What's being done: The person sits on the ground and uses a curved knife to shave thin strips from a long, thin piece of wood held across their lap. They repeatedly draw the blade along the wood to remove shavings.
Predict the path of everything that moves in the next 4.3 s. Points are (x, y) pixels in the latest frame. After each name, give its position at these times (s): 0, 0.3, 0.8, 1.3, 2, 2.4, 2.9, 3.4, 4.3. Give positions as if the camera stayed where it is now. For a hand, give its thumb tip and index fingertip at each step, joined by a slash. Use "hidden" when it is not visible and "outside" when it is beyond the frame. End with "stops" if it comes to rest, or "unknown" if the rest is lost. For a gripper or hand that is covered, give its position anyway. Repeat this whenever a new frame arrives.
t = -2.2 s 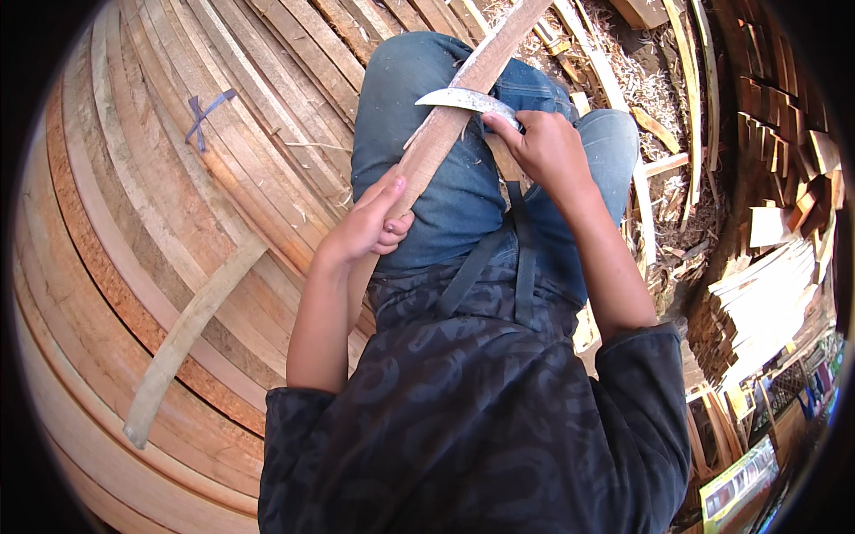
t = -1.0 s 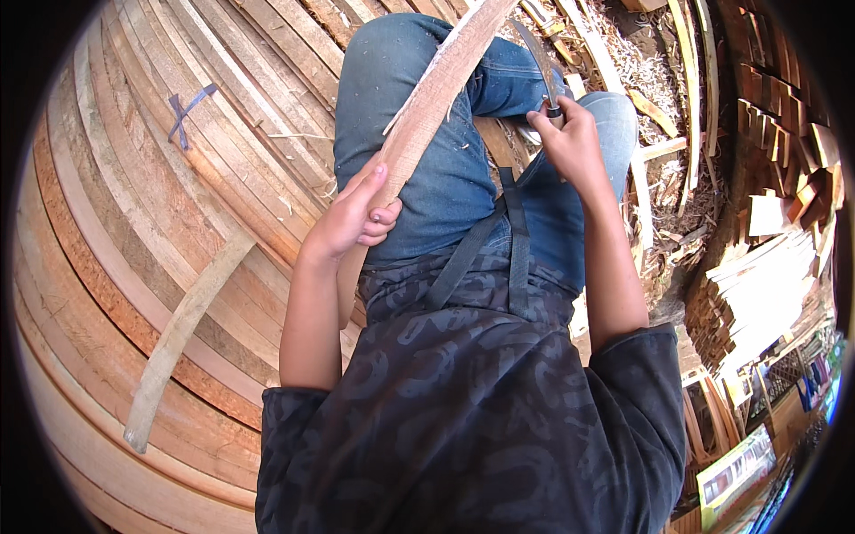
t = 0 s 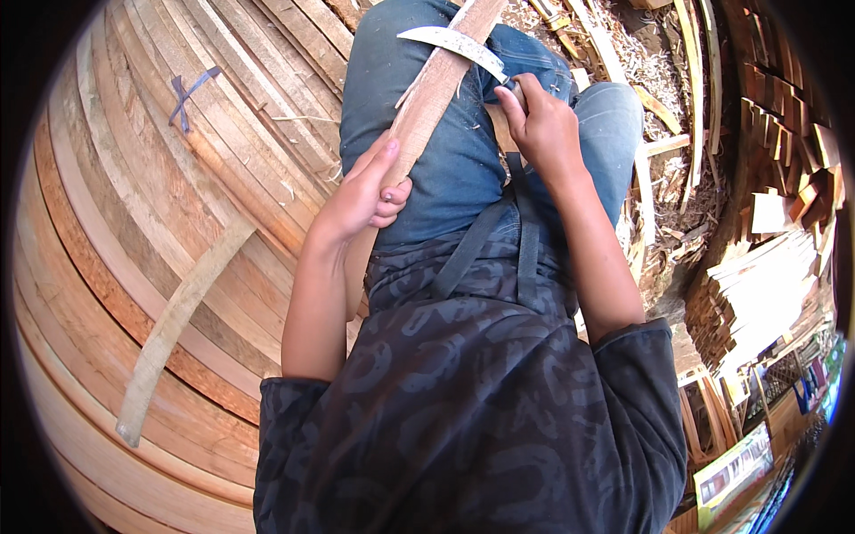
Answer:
curved knife: (485, 59) (482, 67) (491, 57) (491, 50) (561, 16) (521, 64) (589, 52) (573, 46) (597, 54)
long thin wooden slat: (437, 83) (436, 89) (441, 84) (450, 69) (467, 48) (465, 60) (490, 81) (478, 62) (492, 69)
left hand: (395, 138)/(415, 136) (392, 136)/(417, 142) (397, 134)/(418, 129) (399, 134)/(423, 132) (400, 133)/(419, 126) (415, 142)/(422, 158) (410, 196)/(388, 170) unknown
right hand: (494, 93)/(516, 97) (492, 95)/(519, 102) (498, 87)/(533, 98) (505, 78)/(539, 94) (549, 48)/(563, 69) (522, 88)/(533, 107) (519, 68)/(540, 62) (472, 66)/(507, 69) (492, 87)/(531, 83)

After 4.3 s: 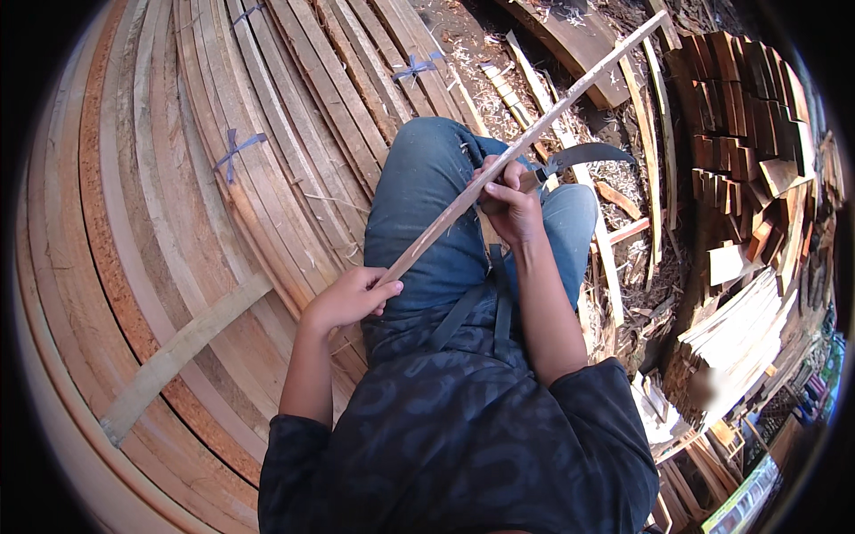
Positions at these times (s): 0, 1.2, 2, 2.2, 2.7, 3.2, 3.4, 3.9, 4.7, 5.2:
curved knife: (558, 163) (525, 201) (519, 207) (526, 191) (522, 197) (595, 164) (573, 180) (543, 174) (583, 151) (588, 152)
long thin wooden slat: (486, 178) (472, 187) (470, 193) (470, 189) (470, 190) (473, 182) (475, 182) (472, 180) (479, 179) (481, 180)
left hand: (401, 286)/(392, 292) (419, 271)/(394, 282) (421, 265)/(394, 283) (420, 259)/(394, 283) stops
right hand: (487, 191)/(513, 188) (541, 220)/(565, 230) (532, 226)/(558, 234) (535, 213)/(562, 221) (531, 218)/(561, 226) (599, 187)/(607, 204) (576, 205)/(585, 221) (550, 198)/(577, 212) (581, 175)/(601, 190) (586, 171)/(607, 187)

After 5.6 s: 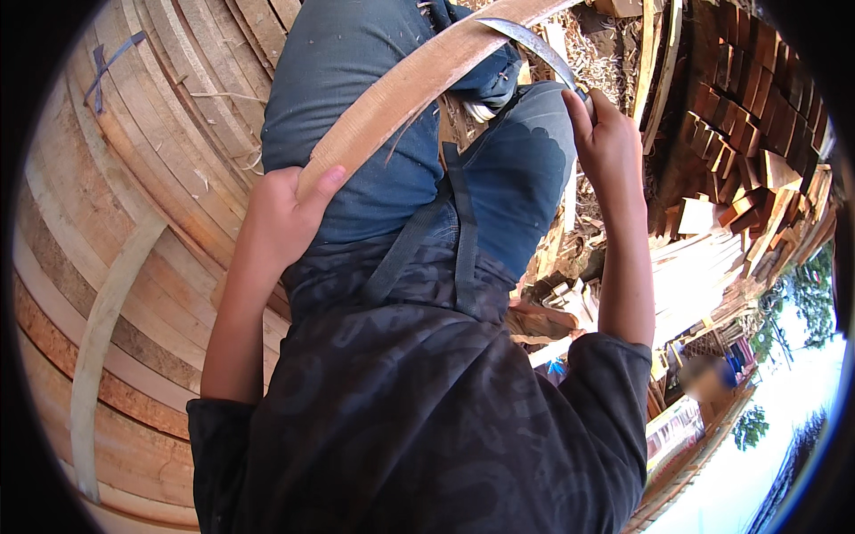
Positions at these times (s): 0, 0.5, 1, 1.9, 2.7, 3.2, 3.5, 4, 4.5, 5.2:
curved knife: (557, 64) (563, 66) (590, 68) (534, 79) (558, 71) (570, 64) (524, 79) (618, 56) (581, 59) (510, 67)
right hand: (560, 94)/(587, 122) (563, 92)/(589, 119) (580, 93)/(603, 122) (556, 104)/(582, 129) (561, 102)/(586, 132) (565, 90)/(588, 116) (544, 103)/(574, 129) (601, 79)/(618, 107) (575, 86)/(595, 114) (533, 90)/(556, 106)

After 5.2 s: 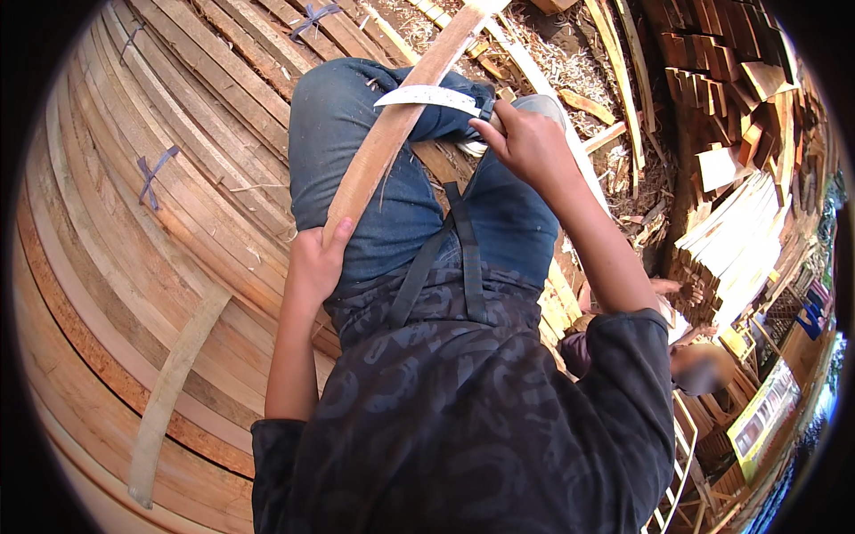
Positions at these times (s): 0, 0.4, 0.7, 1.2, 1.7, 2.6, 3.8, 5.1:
curved knife: (458, 101) (461, 90) (468, 98) (441, 141) (480, 140) (491, 138) (507, 125) (535, 106)
long thin wooden slat: (399, 116) (410, 101) (411, 97) (410, 97) (406, 106) (419, 117) (431, 117) (419, 118)
left hand: (349, 218)/(336, 256) (349, 220)/(334, 254) (349, 218)/(336, 251) (352, 218)/(335, 250) (352, 230)/(329, 254) (351, 230)/(323, 252) (341, 229)/(319, 248) (336, 222)/(315, 252)
right hand: (482, 112)/(512, 116) (484, 100)/(514, 107) (486, 113)/(513, 118) (459, 157)/(483, 151) (483, 180)/(489, 174) (507, 172)/(496, 175) (525, 159)/(519, 160) (537, 145)/(543, 139)

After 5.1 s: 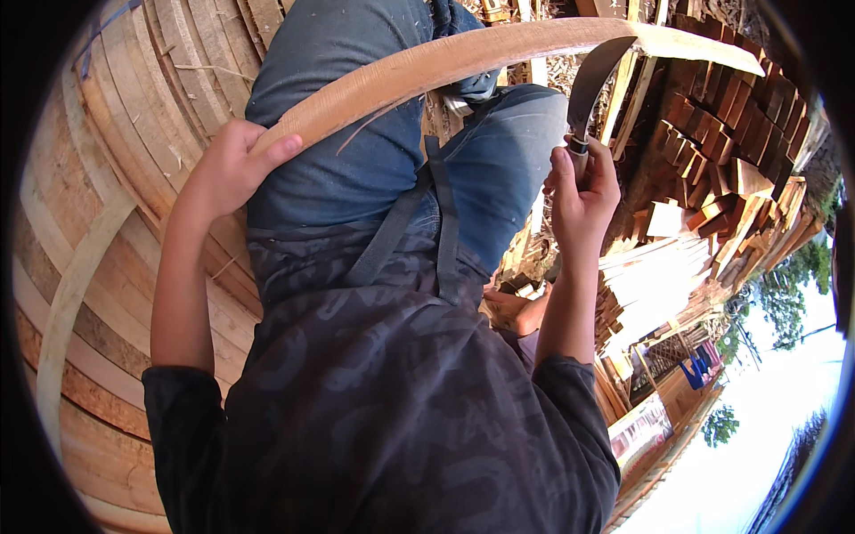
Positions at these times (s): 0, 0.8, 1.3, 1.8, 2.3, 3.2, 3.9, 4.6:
curved knife: (580, 109) (489, 81) (540, 63) (601, 55) (493, 76) (532, 26) (492, 32) (490, 27)
long thin wooden slat: (452, 57) (410, 58) (417, 56) (424, 55) (405, 48) (374, 33) stops
left hand: (298, 139)/(254, 170) (298, 132)/(254, 178) (303, 130)/(258, 176) (308, 132)/(261, 178) (283, 102)/(233, 163) (266, 73)/(231, 151) (278, 80)/(247, 164) (277, 77)/(247, 159)
right hand: (563, 147)/(569, 143) (492, 121)/(507, 129) (533, 100)/(544, 104) (598, 85)/(603, 96) (489, 116)/(505, 117) (520, 43)/(538, 52) (488, 56)/(509, 61) (481, 59)/(500, 57)

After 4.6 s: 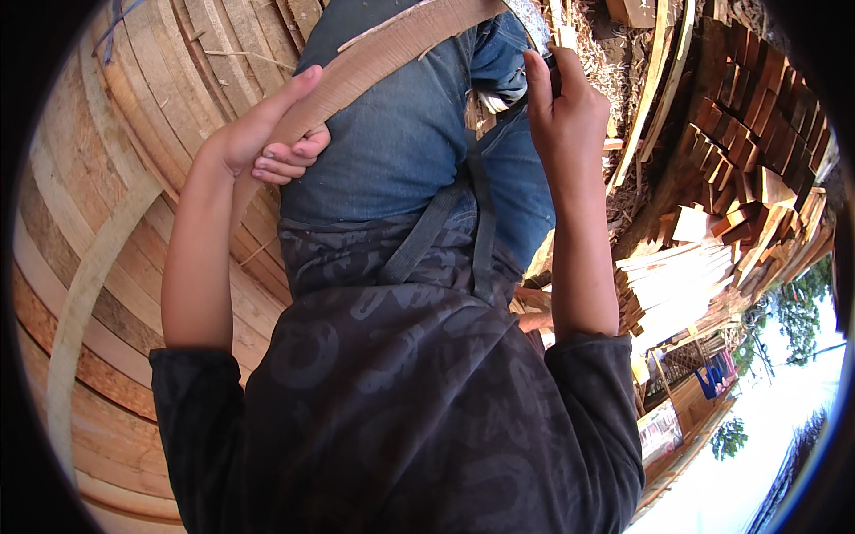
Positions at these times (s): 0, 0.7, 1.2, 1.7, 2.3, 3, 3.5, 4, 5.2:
curved knife: (533, 25) (690, 86) (521, 25) (565, 5) (646, 24) (568, 20) (519, 6) (536, 10) (539, 5)
long thin wooden slat: (421, 27) (409, 20) (429, 15) (428, 17) (426, 14) (437, 9) (427, 17) hidden (434, 16)
right hand: (524, 56)/(541, 55) (670, 108)/(663, 117) (515, 45)/(530, 61) (559, 11)/(572, 38) (641, 36)/(633, 61) (552, 6)/(572, 42) (516, 14)/(548, 44) (526, 10)/(551, 46) (538, 4)/(567, 39)

